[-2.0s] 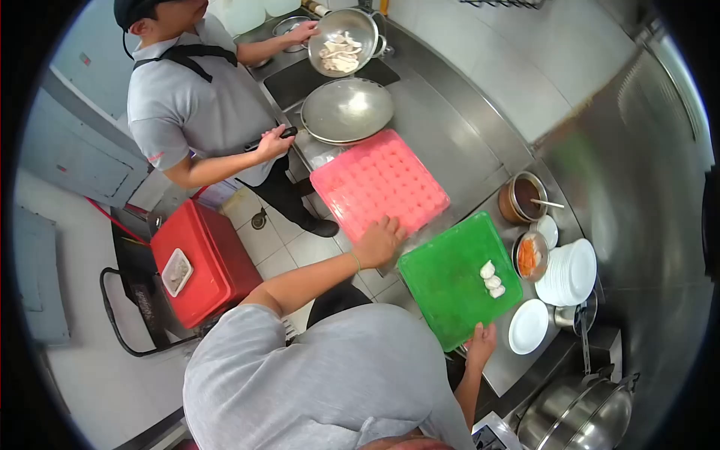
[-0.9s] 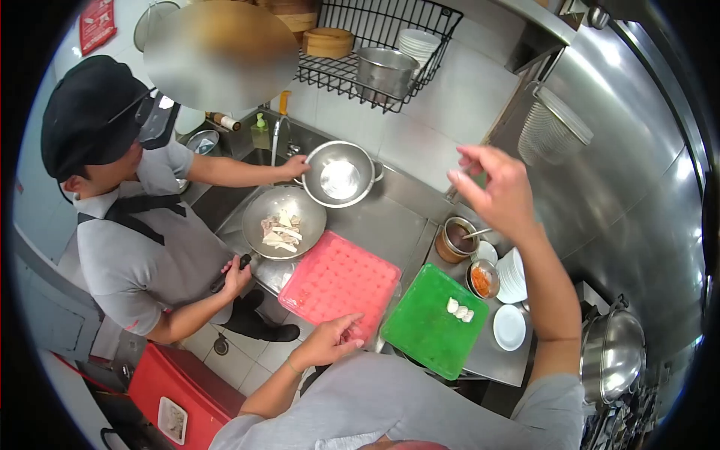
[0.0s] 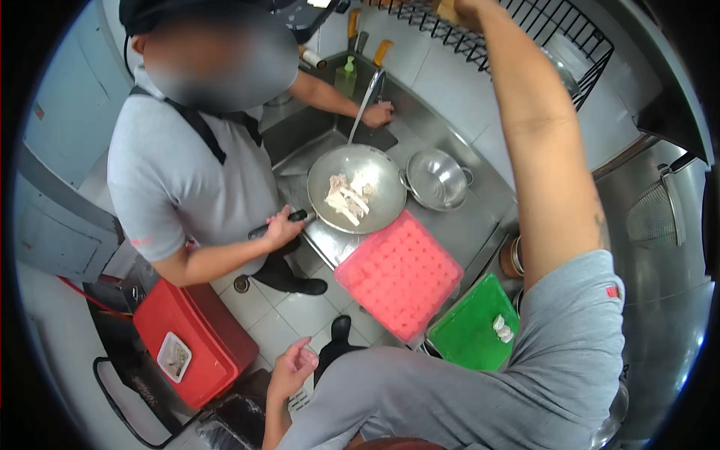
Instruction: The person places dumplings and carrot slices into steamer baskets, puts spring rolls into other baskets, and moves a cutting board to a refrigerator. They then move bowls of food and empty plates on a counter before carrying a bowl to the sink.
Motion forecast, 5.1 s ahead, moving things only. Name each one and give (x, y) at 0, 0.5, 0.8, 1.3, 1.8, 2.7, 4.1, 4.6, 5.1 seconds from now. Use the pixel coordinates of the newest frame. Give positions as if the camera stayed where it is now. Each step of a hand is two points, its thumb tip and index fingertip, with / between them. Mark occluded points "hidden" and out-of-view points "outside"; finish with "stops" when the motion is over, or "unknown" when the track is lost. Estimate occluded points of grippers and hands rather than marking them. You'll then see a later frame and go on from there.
bamboo steamer basket: (450, 10) (527, 202) (533, 338) (524, 396) (528, 401) (546, 386) hidden hidden hidden
white plate: (533, 356) (533, 356) (533, 356) (533, 356) (535, 358) (561, 356) outside hidden hidden

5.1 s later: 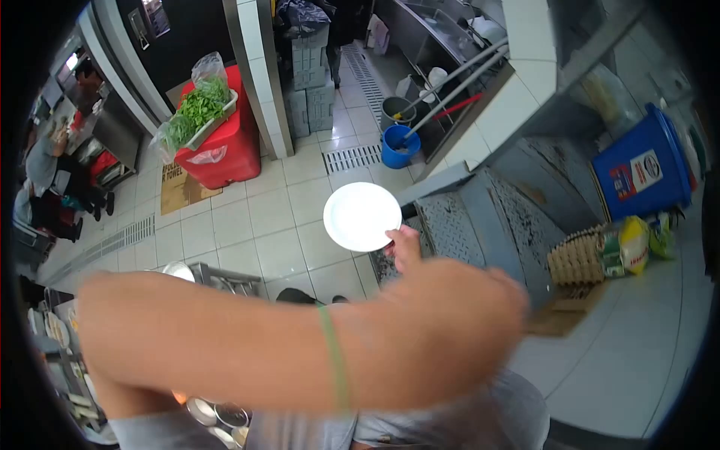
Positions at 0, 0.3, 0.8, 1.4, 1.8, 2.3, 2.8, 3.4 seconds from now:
white plate: (362, 216) (374, 93) (440, 30) (457, 43) hidden hidden hidden hidden
left hand: (449, 346)/(460, 308) (259, 118)/(263, 109) (275, 72)/(273, 79) (310, 51)/(305, 61) (289, 83)/(284, 95) (280, 284)/(274, 296) outside outside
right hand: (387, 232)/(384, 230) (396, 115)/(395, 117) (449, 46)/(450, 47) (461, 59)/(462, 62) (385, 53)/(386, 52) (253, 192)/(252, 195) (252, 418)/(252, 418) outside

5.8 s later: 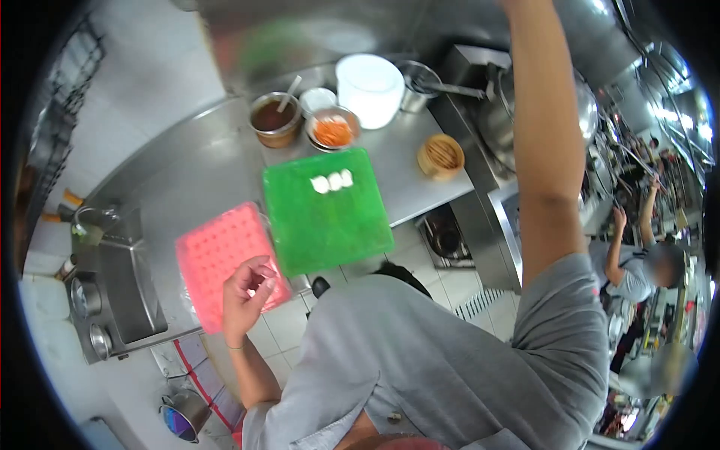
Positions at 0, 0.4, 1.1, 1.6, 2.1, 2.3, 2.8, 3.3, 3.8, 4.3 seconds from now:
white dumpling: (321, 184) (321, 184) (321, 184) (321, 184) (321, 184) (321, 184) (321, 184) (330, 182) (340, 180) (357, 172)
white dumpling: (335, 181) (335, 181) (335, 181) (353, 178) (418, 160) (431, 150) (438, 151) stops
white dumpling: (347, 178) (347, 178) (347, 178) (363, 179) (451, 172) (465, 173) (447, 153) (364, 185) stops
left hand: (279, 277)/(274, 259) (329, 221)/(317, 198) (333, 193)/(331, 164) (355, 189)/(359, 169) (424, 173)/(423, 160) (432, 162)/(431, 147) (430, 150)/(434, 144) (392, 155)/(390, 136) (347, 187)/(346, 170) (360, 179)/(357, 164)
right hand: outside (462, 148)/(465, 149) (392, 176)/(396, 152) (363, 189)/(361, 175) (454, 177)/(450, 164) (467, 173)/(461, 164) (452, 155)/(449, 149) (464, 155)/(464, 146) (458, 194)/(461, 186) (452, 156)/(450, 146)

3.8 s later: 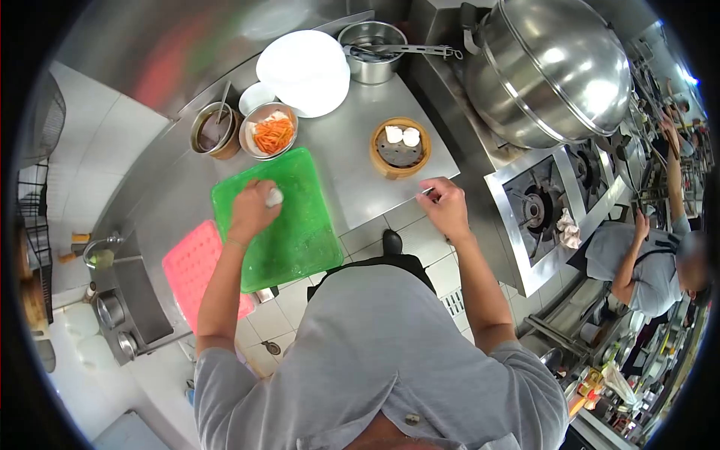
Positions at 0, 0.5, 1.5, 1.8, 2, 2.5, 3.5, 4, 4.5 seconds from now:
white dumpling: (273, 197) (291, 184) (267, 202) stops
white dumpling: (394, 134) (394, 133) (392, 142) (348, 147) (288, 190) (279, 187) stops
metal bowl of shredded carrots: (269, 132) (269, 132) (260, 129) (229, 150) (225, 197) (227, 205) stops
round carrot slice: hidden hidden hidden hidden hidden hidden (380, 164) (400, 163) (389, 166)
left hand: (280, 204)/(276, 185) (293, 192)/(287, 175) (238, 140)/(239, 146) (209, 170)/(210, 173) (208, 211)/(210, 214) (197, 231)/(201, 239) (375, 152)/(388, 155) (399, 152)/(413, 155) (396, 162)/(402, 160)
right hand: (419, 196)/(424, 185) (413, 144)/(409, 131) (392, 150)/(388, 131) (347, 156)/(340, 138) (291, 196)/(284, 182) (270, 133)/(271, 128) (390, 160)/(386, 153) (409, 163)/(408, 157) (402, 158)/(402, 158)

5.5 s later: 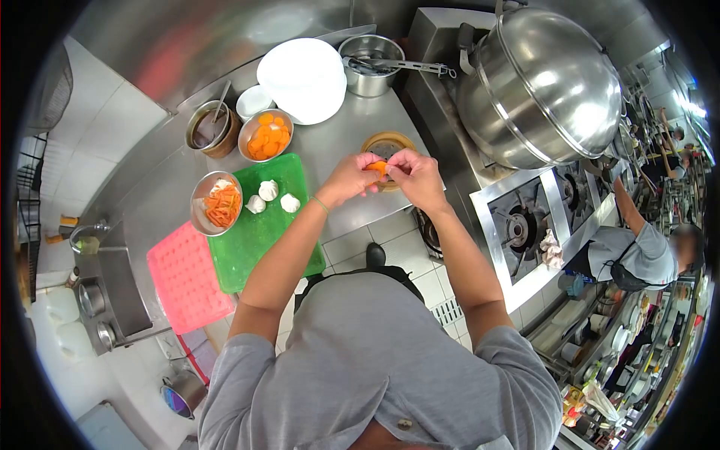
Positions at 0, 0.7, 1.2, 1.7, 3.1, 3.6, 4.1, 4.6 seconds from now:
white dumpling: (268, 190) (268, 190) (268, 190) (268, 190) (268, 190) (268, 190) (273, 188) (313, 165)
white dumpling: (289, 202) (289, 202) (289, 202) (289, 202) (289, 202) (289, 202) (286, 205) (394, 154)
round carrot slice: (379, 168) (393, 160) (380, 153) (387, 156) (380, 152) stops
round carrot slice: hidden (377, 169) (358, 175) (362, 169) (382, 163) stops
round carrot slice: hidden hidden hidden hidden (364, 171) (379, 165) (394, 159) hidden
left hand: (381, 175)/(386, 171) (379, 175)/(382, 172) (359, 178)/(364, 178) (371, 173)/(375, 163) (367, 176)/(374, 169) (281, 139)/(281, 132) (266, 194)/(265, 183) (310, 176)/(308, 159)
right hand: (391, 168)/(391, 168) (397, 160)/(400, 158) (384, 147)/(384, 142) (394, 155)/(395, 154) (390, 163)/(393, 161) (385, 161)/(388, 159) (295, 211)/(288, 204) (389, 166)/(386, 150)

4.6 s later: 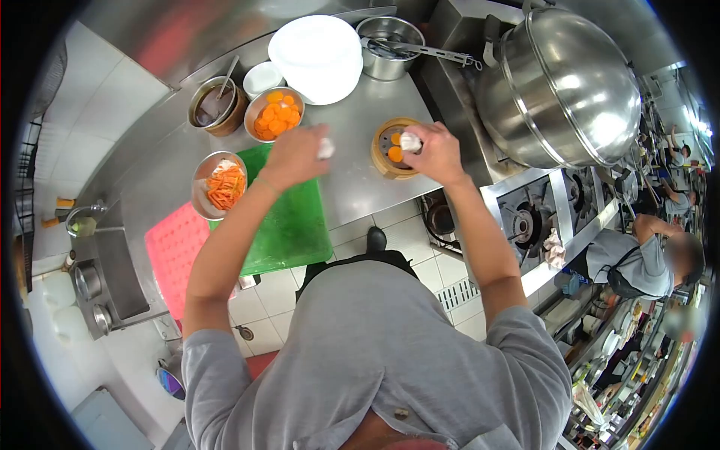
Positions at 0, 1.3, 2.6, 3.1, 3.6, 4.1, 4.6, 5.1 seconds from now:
white dumpling: (325, 148) (399, 133) stops
metal bowl of shredded carrots: (219, 184) (219, 184) (225, 183) (279, 106) (269, 114) stops
green plastic lid: (276, 211) (276, 211) (276, 211) (276, 211) (268, 207) (271, 206) (226, 207) (189, 271)
clear tray of spring rolls: hidden hidden hidden hidden hidden hidden (284, 239) (246, 221)
left hand: (323, 161)/(321, 143) (264, 187)/(262, 186) (206, 195)/(196, 197) (255, 131)/(255, 135) (204, 235)/(196, 228) (214, 248)/(211, 245) (158, 258)/(162, 251) (169, 323)/(166, 321)
right hand: (406, 155)/(404, 137) (428, 170)/(436, 150) (372, 194)/(372, 178) (345, 212)/(345, 197) (301, 148)/(311, 138) (288, 126)/(301, 136) (224, 128)/(235, 132) (315, 204)/(323, 200)

